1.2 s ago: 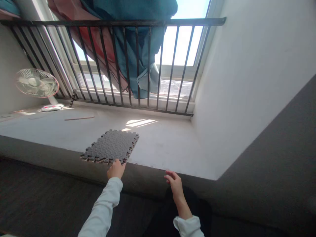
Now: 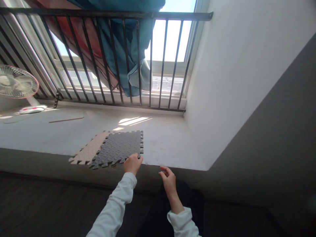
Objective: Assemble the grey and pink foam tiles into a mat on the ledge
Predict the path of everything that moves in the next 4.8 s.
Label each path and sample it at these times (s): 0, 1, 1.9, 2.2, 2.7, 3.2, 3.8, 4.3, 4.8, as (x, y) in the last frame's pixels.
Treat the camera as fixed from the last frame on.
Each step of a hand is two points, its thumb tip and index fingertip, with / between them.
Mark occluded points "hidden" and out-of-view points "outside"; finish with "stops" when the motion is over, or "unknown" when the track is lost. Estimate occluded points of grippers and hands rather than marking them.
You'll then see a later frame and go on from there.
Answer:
grey foam tile: (120, 147) (156, 154) (185, 151) stops
pink foam tile: (89, 150) (89, 150) (89, 150) (89, 150) (89, 150) (89, 150) (111, 143) (133, 143) (168, 140)
left hand: (141, 156)/(139, 159) (139, 175)/(140, 167) (164, 168)/(165, 165) (165, 169)/(166, 166) (165, 169)/(165, 166) (166, 169)/(167, 166) (118, 162)/(122, 157) (141, 158)/(144, 154) (173, 160)/(174, 158)
right hand: (161, 172)/(160, 168) (167, 172)/(166, 169) (192, 169)/(191, 167) (189, 169)/(191, 167) (186, 169)/(189, 166) (183, 169)/(189, 163) (182, 171)/(184, 160) stops

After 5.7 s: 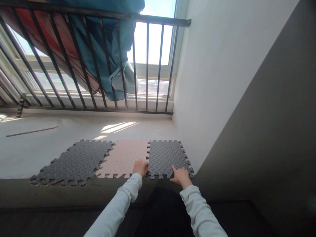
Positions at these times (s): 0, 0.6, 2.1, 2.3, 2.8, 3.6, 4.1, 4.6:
left hand: (148, 170)/(147, 168) (146, 169)/(147, 171) (150, 174)/(148, 171) (149, 174)/(148, 170) (147, 164)/(147, 157) (150, 156)/(146, 150) (150, 153)/(148, 150) (150, 154)/(149, 151)

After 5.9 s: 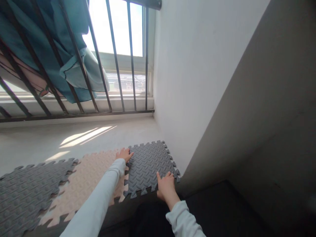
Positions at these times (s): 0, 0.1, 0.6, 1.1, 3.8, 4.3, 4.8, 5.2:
grey foam tile: (27, 196) (27, 196) (13, 199) (16, 197) (145, 133) stops
left hand: (133, 153)/(131, 152) (132, 155)/(131, 152) (49, 213)/(49, 208) (23, 231)/(18, 233) (99, 203)/(99, 197) stops
right hand: (159, 193)/(158, 172) (159, 193)/(158, 172) (160, 190)/(159, 172) (162, 189)/(158, 172) (156, 143)/(155, 142) (156, 146)/(155, 142) (157, 145)/(156, 142) (158, 147)/(157, 142)

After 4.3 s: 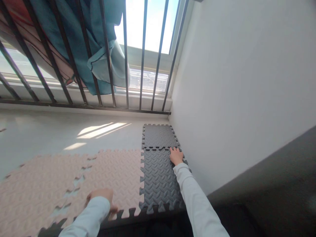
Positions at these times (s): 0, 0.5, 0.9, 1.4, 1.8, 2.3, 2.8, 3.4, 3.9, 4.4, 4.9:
right hand: (172, 153)/(170, 148) (173, 151)/(172, 148) (174, 154)/(173, 148) (170, 153)/(166, 148) (164, 153)/(161, 148) (157, 153)/(154, 148) (150, 152)/(147, 147) (148, 153)/(145, 149) (149, 153)/(147, 150) (152, 155)/(149, 148) (156, 155)/(154, 147)

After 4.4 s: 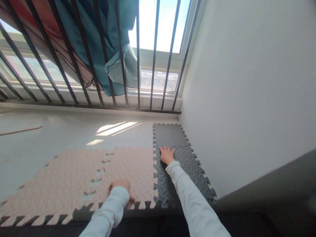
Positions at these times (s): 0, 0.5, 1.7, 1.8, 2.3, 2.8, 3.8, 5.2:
pink foam tile: (59, 179) (59, 179) (61, 178) (59, 177) (92, 141) (131, 138) (136, 136) (136, 135)
left hand: (132, 202)/(128, 191) (131, 203)/(128, 192) (69, 216)/(71, 212) (72, 206)/(74, 207) (106, 140)/(105, 142) (150, 146)/(149, 147) (153, 147)/(152, 148) (154, 148)/(154, 145)
right hand: (163, 153)/(160, 147) (167, 154)/(165, 146) (164, 197)/(164, 187) (164, 197)/(164, 186) (163, 198)/(162, 186) (161, 190)/(160, 186) (161, 189)/(160, 188) (155, 201)/(161, 189)

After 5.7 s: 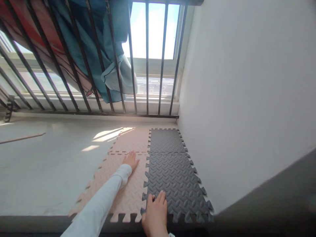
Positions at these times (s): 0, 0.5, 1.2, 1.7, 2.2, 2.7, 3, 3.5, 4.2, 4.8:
left hand: (137, 160)/(136, 154) (126, 156)/(121, 151) (123, 159)/(120, 153) (123, 173)/(115, 159) (124, 175)/(117, 161) (123, 175)/(117, 161) (123, 175)/(116, 161) (122, 176)/(116, 162) stops
right hand: (147, 211)/(153, 198) (147, 211)/(153, 198) (146, 212)/(152, 198) (151, 179)/(151, 167) (142, 150)/(147, 145) (142, 146)/(148, 140) (142, 140)/(147, 138) (141, 140)/(147, 137) (142, 135)/(149, 133) (144, 133)/(148, 129)

